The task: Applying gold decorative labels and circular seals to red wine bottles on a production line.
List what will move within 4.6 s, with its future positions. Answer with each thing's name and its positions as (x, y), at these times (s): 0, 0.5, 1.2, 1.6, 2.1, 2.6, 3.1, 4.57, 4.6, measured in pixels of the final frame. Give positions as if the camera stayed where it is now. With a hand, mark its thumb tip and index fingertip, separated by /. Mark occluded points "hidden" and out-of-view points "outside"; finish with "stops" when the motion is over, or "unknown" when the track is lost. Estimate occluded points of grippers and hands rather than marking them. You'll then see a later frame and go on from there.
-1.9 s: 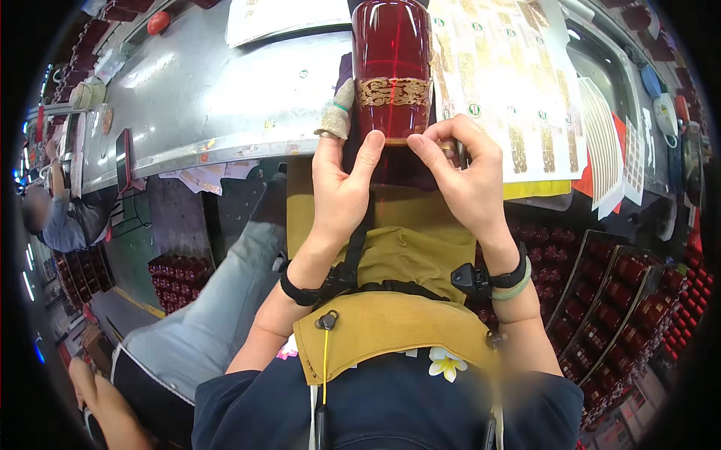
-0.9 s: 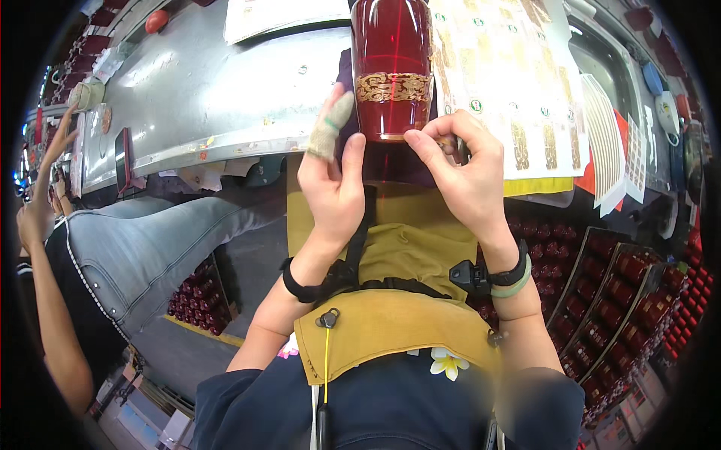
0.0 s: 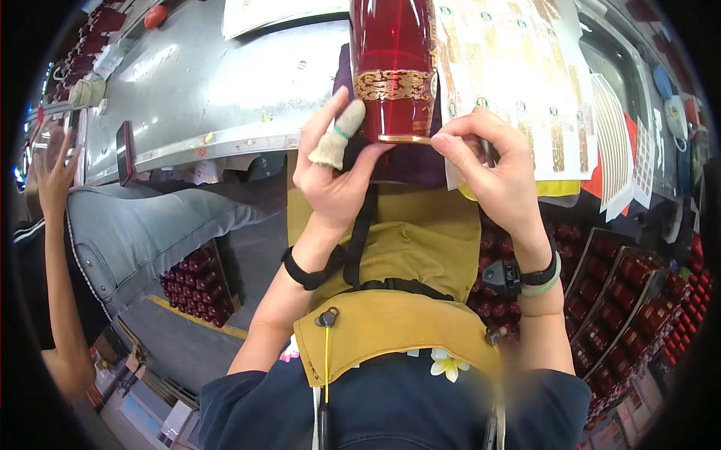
dark green scraper card: (487, 151) (487, 155) (485, 154) (482, 153) (492, 148) (488, 144) (486, 148) (499, 161) (499, 161)
left hand: (387, 143)/(364, 107) (376, 132)/(351, 82) (368, 136)/(342, 91) (369, 143)/(373, 133) (361, 139)/(364, 125) (366, 136)/(366, 118) (375, 131)/(377, 123) (380, 129)/(347, 73) (378, 129)/(346, 74)

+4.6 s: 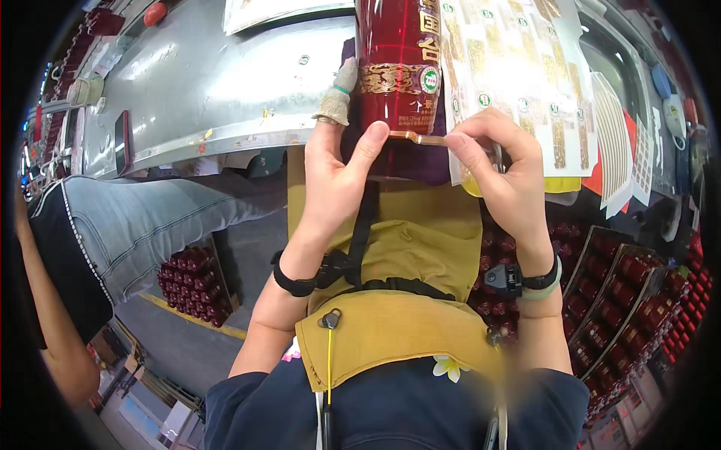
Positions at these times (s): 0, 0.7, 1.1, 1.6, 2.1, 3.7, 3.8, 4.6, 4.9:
left hand: (383, 125)/(350, 69) (369, 121)/(352, 76) (373, 119)/(355, 73) (366, 116)/(353, 72) (367, 124)/(353, 78) (376, 123)/(347, 74) (376, 123)/(346, 74) (378, 136)/(373, 121) (383, 134)/(390, 122)

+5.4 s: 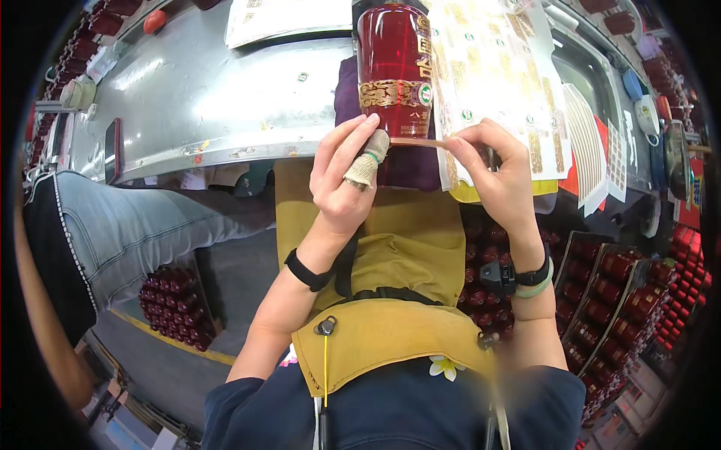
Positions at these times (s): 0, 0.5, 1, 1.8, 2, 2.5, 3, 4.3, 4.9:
dark green scraper card: (491, 159) (479, 152) (480, 154) (477, 153) (480, 155) (473, 151) (475, 154) (469, 153) (467, 151)
left hand: (373, 145)/(377, 131) (395, 148)/(399, 139) (365, 145)/(370, 131) (375, 139)/(381, 128) (364, 144)/(369, 129) (381, 144)/(396, 128) (365, 144)/(375, 131) (372, 140)/(368, 117) (374, 139)/(381, 128)
right hand: (449, 145)/(455, 144) (440, 138)/(444, 141) (437, 141)/(444, 143) (435, 140)/(442, 142) (436, 144)/(444, 147) (432, 139)/(440, 142) (432, 144)/(440, 147) (425, 145)/(432, 145) (423, 142)/(430, 143)

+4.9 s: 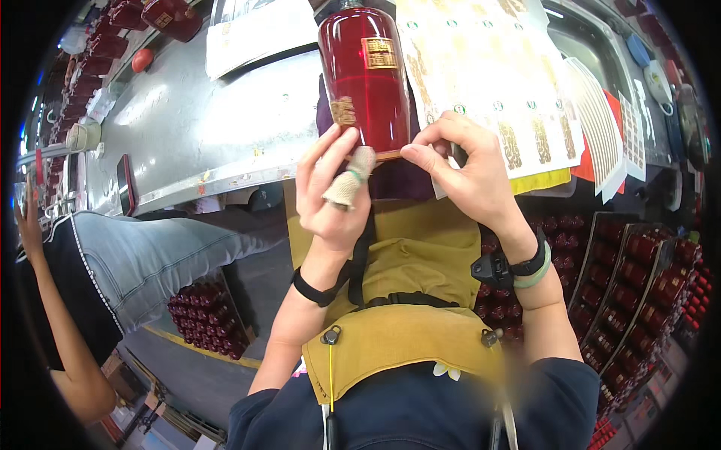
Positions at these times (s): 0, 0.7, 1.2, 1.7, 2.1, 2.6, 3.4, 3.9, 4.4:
thin gold decal strip: (388, 155) (383, 155) (383, 155) (384, 155) (372, 158) (373, 158) (388, 152) (382, 150) hidden
dark green scraper card: (457, 154) (453, 150) (451, 151) (459, 145) (438, 152) (441, 153) (459, 159) (458, 167) (406, 184)
left hand: (359, 153)/(361, 143) (357, 153)/(353, 142) (356, 159)/(351, 140) (350, 157)/(338, 138) (350, 159)/(338, 138) (350, 160)/(338, 137) (357, 168)/(344, 136) (385, 162)/(406, 136) (371, 153)/(370, 110)
right hand: (408, 151)/(418, 149) (404, 148)/(416, 146) (402, 151)/(415, 148) (416, 143)/(428, 132) (396, 147)/(410, 144) (396, 147)/(410, 144) (416, 146)/(420, 142) (463, 146)/(458, 133) (403, 150)/(401, 139)

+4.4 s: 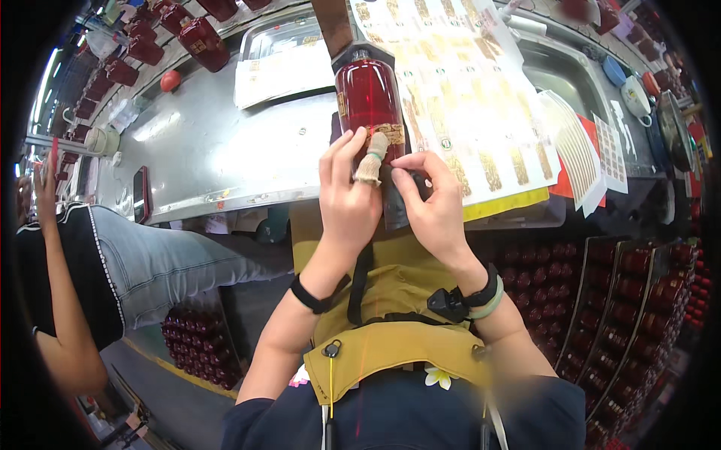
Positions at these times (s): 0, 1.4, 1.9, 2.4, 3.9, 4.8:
dark green scraper card: (401, 200) (405, 196) (417, 187) (441, 180) (369, 42) (368, 88)
left hand: (373, 179)/(373, 140) (369, 180)/(379, 142) (370, 177)/(365, 142) (367, 179)/(340, 140) (373, 178)/(339, 137) (381, 179)/(337, 130)
right hand: (398, 173)/(397, 164) (407, 169)/(408, 166) (417, 165)/(419, 161) (446, 159)/(445, 151) (370, 46)/(364, 31) (393, 117)/(378, 96)

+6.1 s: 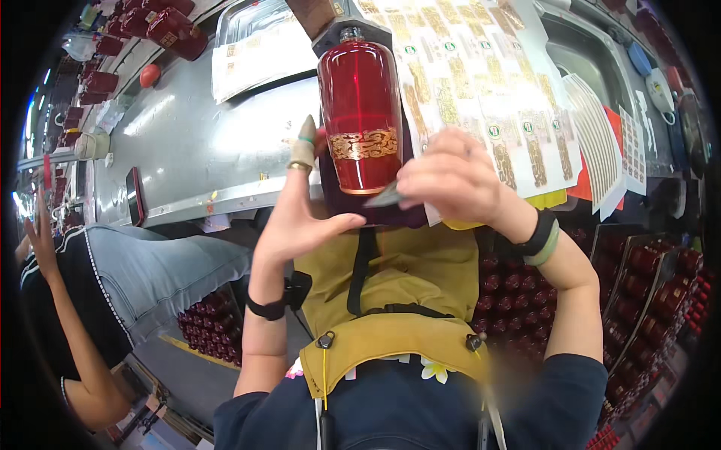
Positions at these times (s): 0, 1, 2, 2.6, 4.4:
red wine bottle with gold labels: (360, 116) (557, 316) (459, 355) hidden hidden
dark green scraper card: (385, 198) (593, 332) hidden hidden hidden
left hand: (361, 206)/(309, 116) (523, 320)/(589, 255) (469, 194)/(492, 163) (435, 238)/(452, 205) (207, 72)/(227, 58)
right hand: (411, 182)/(407, 177) (580, 326)/(583, 310) (461, 361)/(457, 362) (476, 347)/(475, 351) (352, 190)/(354, 96)

